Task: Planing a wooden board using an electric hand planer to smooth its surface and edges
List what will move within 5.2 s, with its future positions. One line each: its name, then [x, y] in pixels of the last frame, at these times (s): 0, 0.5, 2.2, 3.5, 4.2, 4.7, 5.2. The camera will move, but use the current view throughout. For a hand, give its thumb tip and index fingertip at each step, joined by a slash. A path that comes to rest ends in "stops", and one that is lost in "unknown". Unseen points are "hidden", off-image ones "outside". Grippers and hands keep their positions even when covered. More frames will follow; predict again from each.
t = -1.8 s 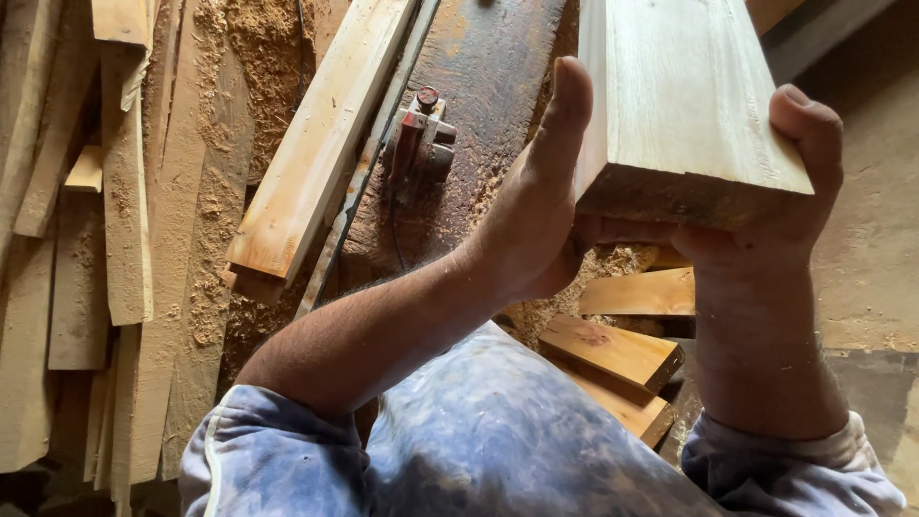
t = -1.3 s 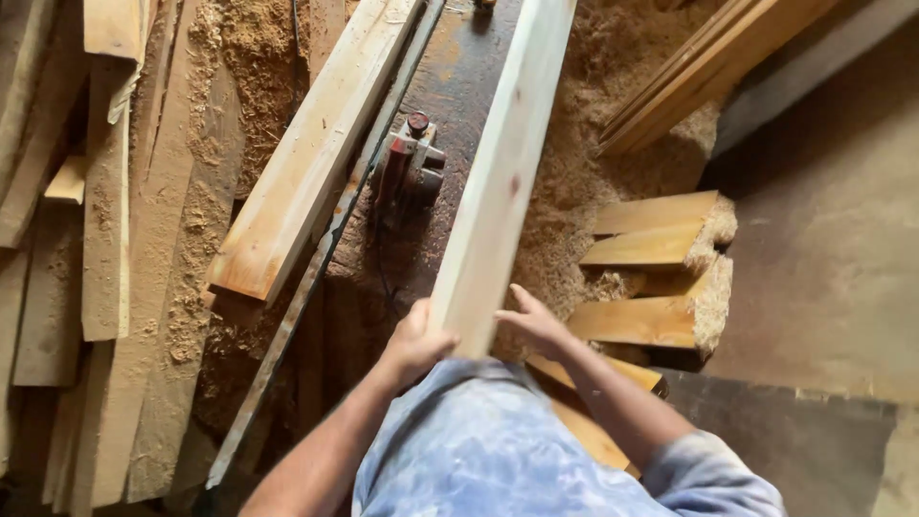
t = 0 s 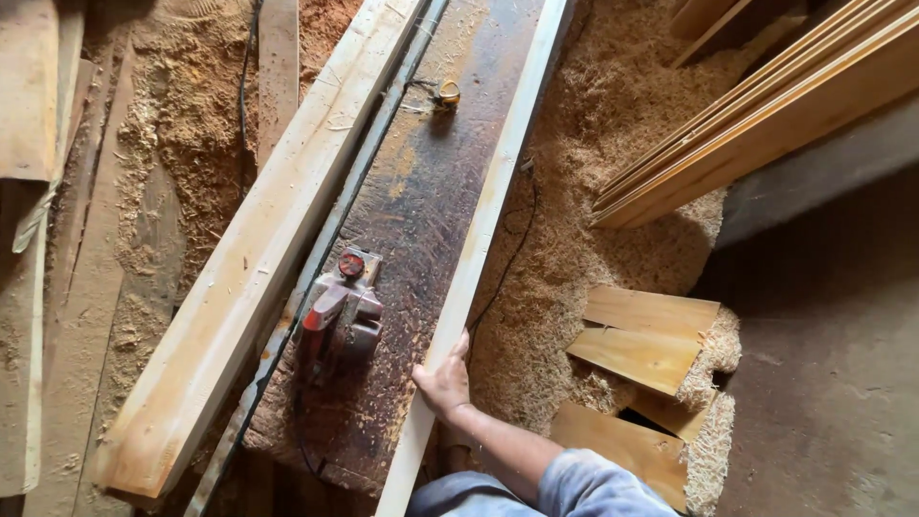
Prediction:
long pale wooden board with reddish knots: [481, 230] [478, 236] [502, 143] [499, 150] stops
red and grey corded electric hand planer: [339, 313] [339, 313] [471, 306] [557, 2] outside outside outside
right hand: [416, 367]/[465, 331] [421, 329]/[470, 292] [525, 181]/[501, 132] [644, 178]/[648, 182] [655, 122]/[657, 130] [667, 115]/[670, 129] [675, 112]/[675, 129]

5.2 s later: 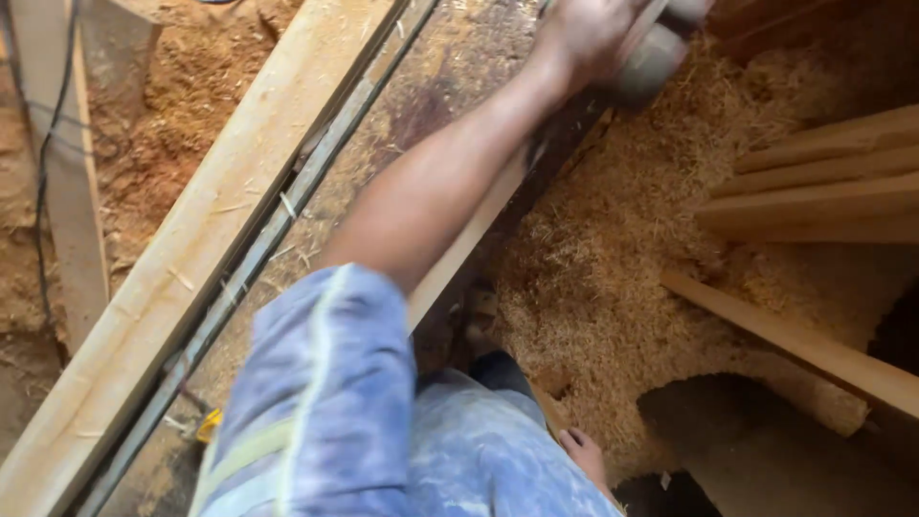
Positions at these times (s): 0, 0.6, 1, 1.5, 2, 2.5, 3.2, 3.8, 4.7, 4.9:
long pale wooden board with reddish knots: [481, 223] [481, 223] [481, 223] [481, 223] outside outside outside outside outside outside
red and grey corded electric hand planer: [639, 36] [149, 504] outside stops
left hand: [629, 7]/[601, 41] outside outside outside outside outside outside outside outside outside
right hand: [562, 430]/[564, 433] [539, 419]/[547, 412] [476, 507]/[487, 497] outside outside outside outside outside outside outside

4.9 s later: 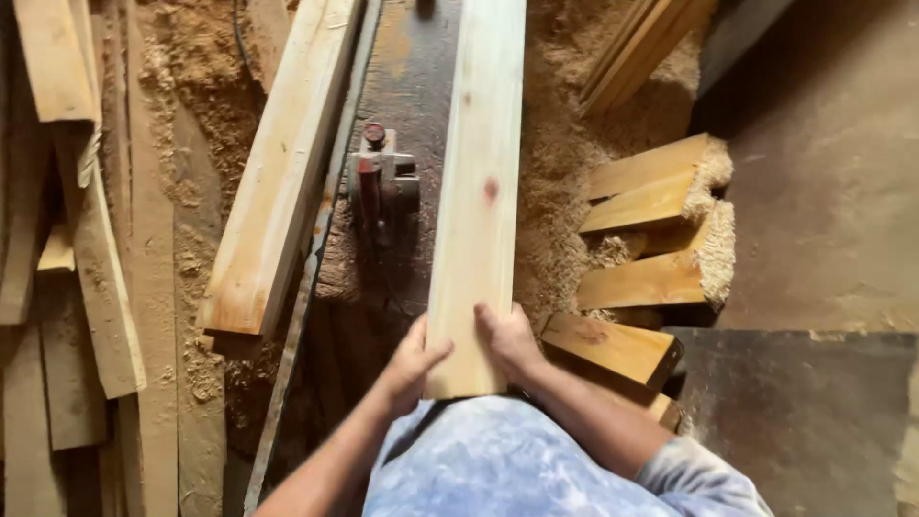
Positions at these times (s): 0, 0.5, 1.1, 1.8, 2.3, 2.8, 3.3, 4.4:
long pale wooden board with reddish knots: [484, 144] [486, 184] [479, 150] [477, 198] [482, 130] stops
red and grey corded electric hand planer: [381, 180] [381, 180] [381, 180] [384, 223] [432, 308] [448, 209] [457, 109] outside
left hand: [458, 334]/[447, 303] [435, 370]/[443, 383] [372, 248]/[356, 246] [371, 214]/[383, 245] [418, 337]/[429, 355] [440, 227]/[453, 254] [449, 113]/[459, 145] outside
right hand: [479, 302]/[489, 313] [484, 347]/[485, 361] [472, 296]/[470, 313] [441, 417]/[449, 392] [437, 436]/[439, 433] [511, 381]/[521, 377] [589, 287]/[603, 294] [567, 74]/[583, 77]

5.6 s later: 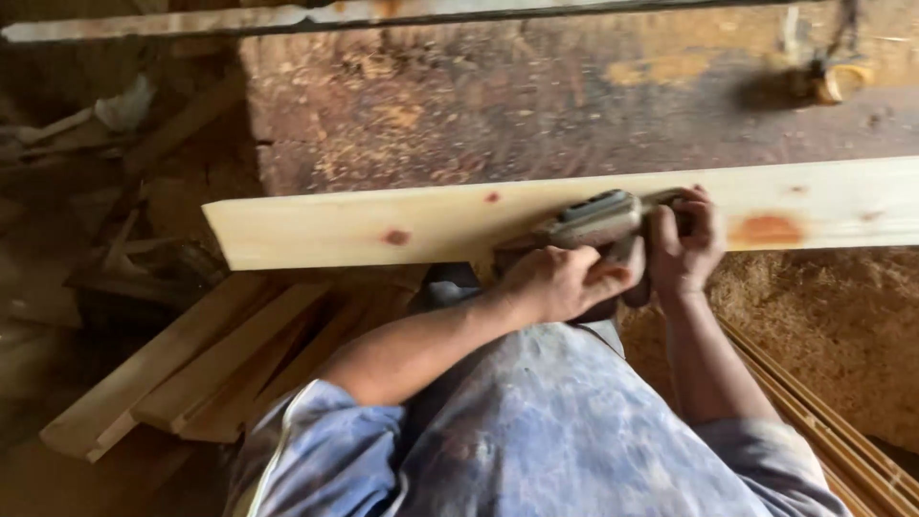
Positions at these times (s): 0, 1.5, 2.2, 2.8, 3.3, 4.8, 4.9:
long pale wooden board with reddish knots: [732, 205] [776, 211] [910, 205] outside [779, 209] [705, 189] [705, 189]
red and grey corded electric hand planer: [596, 244] [548, 203] [894, 191] outside outside [740, 212] [702, 212]
left hand: [623, 282]/[584, 278] [525, 207]/[487, 225] outside/[848, 214] outside outside [758, 195]/[703, 225] [708, 196]/[664, 225]
right hand: [656, 205]/[676, 208] [666, 207]/[727, 172] outside outside outside [733, 366]/[732, 365] [734, 363]/[734, 363]

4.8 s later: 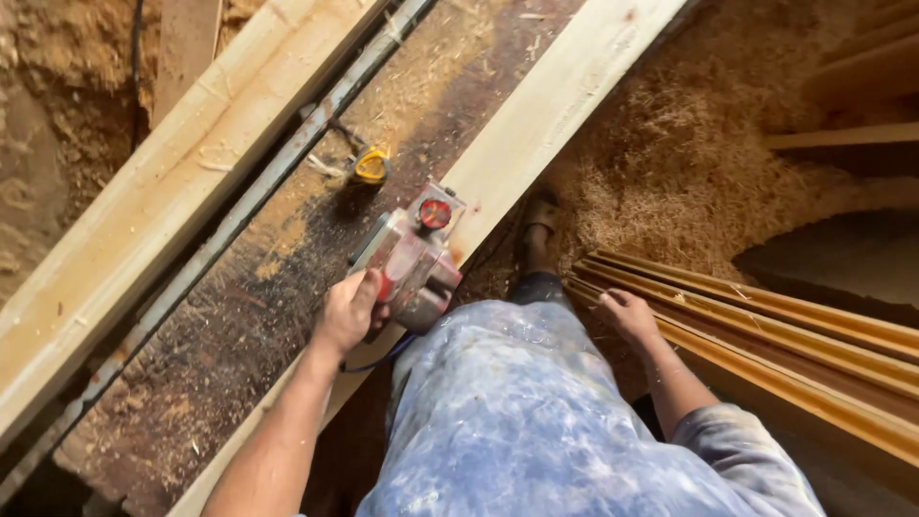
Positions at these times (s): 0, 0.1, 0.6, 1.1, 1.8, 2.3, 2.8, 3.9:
long pale wooden board with reddish knots: [510, 158] [510, 158] [510, 158] [510, 158] [510, 158] [326, 368] [265, 459] outside
red and grey corded electric hand planer: [409, 263] [389, 285] [191, 363] [183, 370] stops
left hand: [377, 268]/[386, 300] [352, 296]/[363, 324] [163, 372]/[178, 395] [103, 373]/[115, 372] outside/[227, 499] outside outside outside
right hand: [599, 297]/[607, 291] [598, 294]/[607, 288] [585, 332]/[598, 329] [545, 373]/[553, 360] [374, 488]/[382, 477] outside/[226, 516] outside outside

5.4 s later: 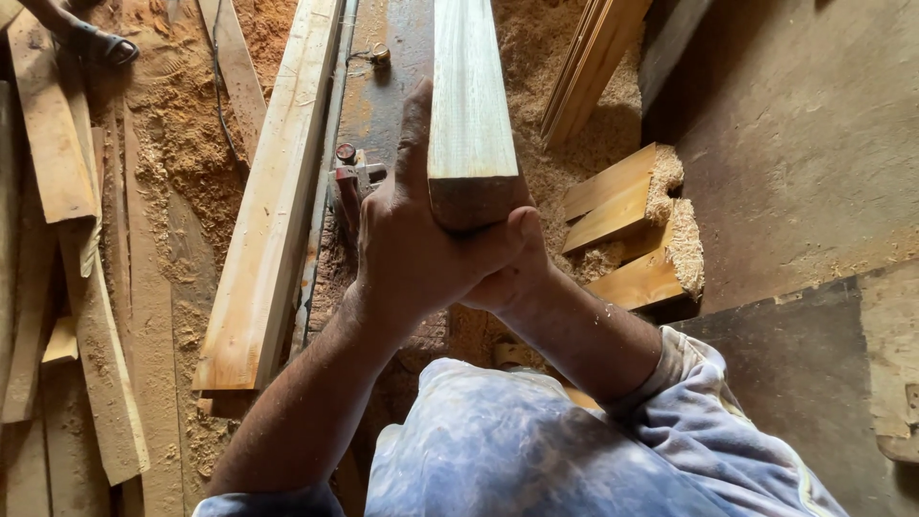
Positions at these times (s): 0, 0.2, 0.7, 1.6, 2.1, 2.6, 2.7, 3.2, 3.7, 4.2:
long pale wooden board with reddish knots: [468, 65] [471, 74] [468, 105] [517, 65] [448, 118] [467, 93] [479, 91] [512, 99] [466, 128] [438, 148]
left hand: [523, 216]/[413, 88] [524, 221]/[411, 96] [414, 281]/[466, 225] [394, 183]/[512, 177] [429, 273]/[451, 284] [433, 233]/[500, 236] [435, 223]/[507, 222] [438, 198]/[505, 205] [444, 258]/[466, 263] [434, 370]/[420, 363]
right hand: [528, 160]/[455, 152] [522, 157]/[445, 147] [509, 218]/[498, 219] [632, 91]/[537, 79] [459, 273]/[470, 234] [435, 299]/[488, 142] [437, 280]/[499, 119] [440, 238]/[496, 82] [496, 189]/[456, 153] [456, 343]/[467, 348]

